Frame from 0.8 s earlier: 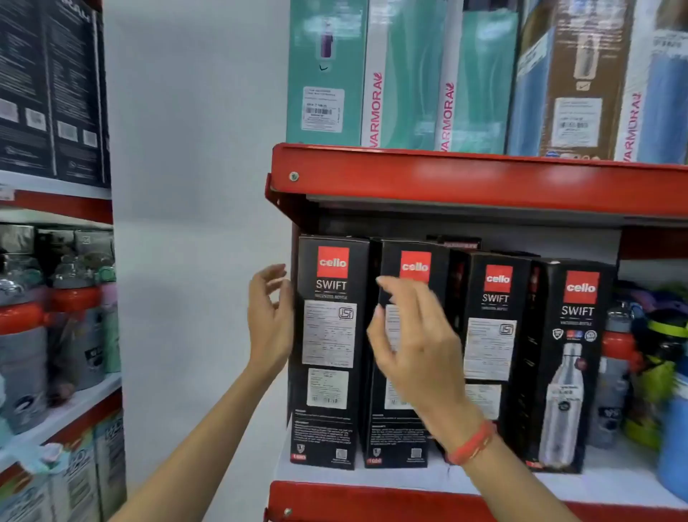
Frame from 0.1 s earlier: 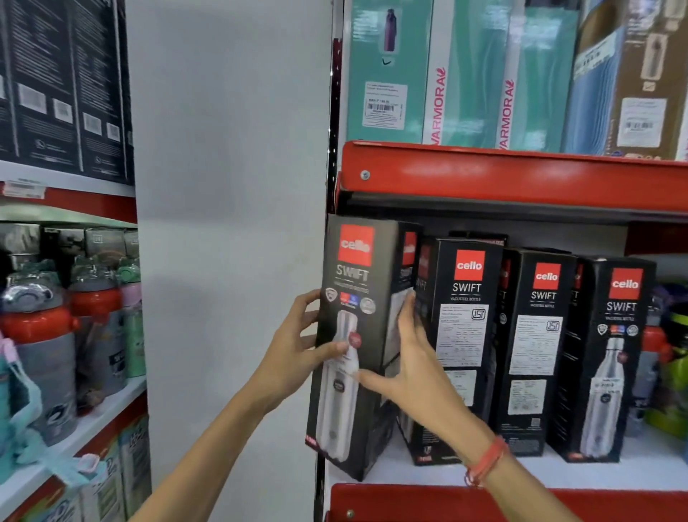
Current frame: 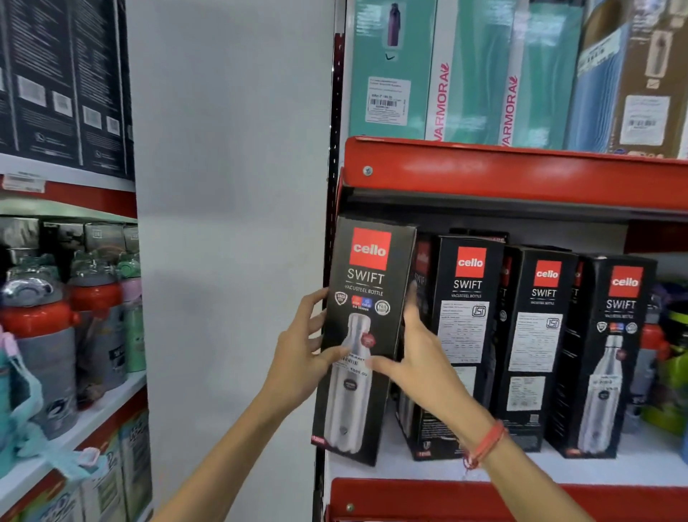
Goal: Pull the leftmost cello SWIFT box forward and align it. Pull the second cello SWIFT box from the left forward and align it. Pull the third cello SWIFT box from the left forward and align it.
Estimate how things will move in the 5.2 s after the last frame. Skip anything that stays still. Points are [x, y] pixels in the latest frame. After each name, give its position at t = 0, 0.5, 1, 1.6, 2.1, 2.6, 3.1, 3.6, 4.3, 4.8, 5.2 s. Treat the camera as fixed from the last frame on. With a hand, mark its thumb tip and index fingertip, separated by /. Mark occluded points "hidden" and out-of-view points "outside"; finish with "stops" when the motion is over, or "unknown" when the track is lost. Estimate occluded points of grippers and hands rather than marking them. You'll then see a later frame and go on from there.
black cello SWIFT bottle box: [362, 339] [372, 344] [374, 344] [370, 343] [370, 343] [370, 343] [370, 343] [370, 343] [370, 343] [370, 343] [418, 333]
black cello SWIFT bottle box: [456, 347] [456, 347] [463, 346] [526, 349] [501, 341] [545, 349] stops
black cello SWIFT bottle box: [534, 348] [534, 348] [534, 348] [534, 348] [534, 348] [534, 348] [560, 355] [565, 350] [533, 346] [542, 344] [542, 344]
left hand: [348, 347]/[334, 293] [359, 351]/[338, 294] [373, 329]/[354, 293] [490, 368]/[453, 299] [448, 340]/[428, 276] [439, 337]/[420, 295] [511, 339]/[497, 319] [575, 357]/[538, 321] [507, 360]/[488, 316] [459, 347]/[450, 322] [409, 371]/[388, 340]
right hand: [363, 359]/[409, 276] [383, 347]/[412, 288] [421, 351]/[495, 292] [518, 382]/[569, 272] [477, 350]/[501, 270] [523, 314]/[536, 287] [532, 350]/[605, 280] [585, 349]/[608, 263] [537, 343]/[567, 286] [517, 325]/[505, 299] [452, 382]/[461, 348]

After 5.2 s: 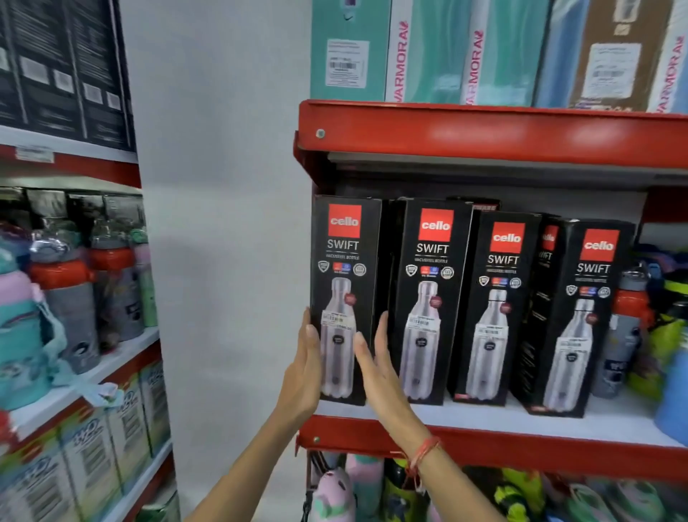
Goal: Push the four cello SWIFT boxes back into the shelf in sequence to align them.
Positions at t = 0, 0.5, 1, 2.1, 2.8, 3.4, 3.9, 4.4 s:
black cello SWIFT bottle box: [344, 299] [294, 316] stops
black cello SWIFT bottle box: [428, 301] [428, 301] [428, 301] [387, 319] stops
black cello SWIFT bottle box: [496, 308] [496, 308] [496, 308] [496, 308] [464, 318] [474, 331] stops
black cello SWIFT bottle box: [576, 317] [576, 317] [576, 317] [576, 317] [576, 317] [576, 317] [547, 325] [578, 344]
left hand: [311, 329]/[308, 303] [220, 361]/[251, 326] [330, 375]/[342, 349] [378, 396]/[353, 356] [451, 364]/[439, 355] [464, 396]/[461, 384] [572, 378]/[510, 356] [604, 416]/[534, 386]
right hand: [353, 341]/[379, 313] [304, 362]/[332, 326] [391, 358]/[398, 338] [441, 381]/[431, 365] [481, 361]/[488, 341] [512, 398]/[503, 366] [568, 367]/[567, 350] [620, 408]/[604, 375]

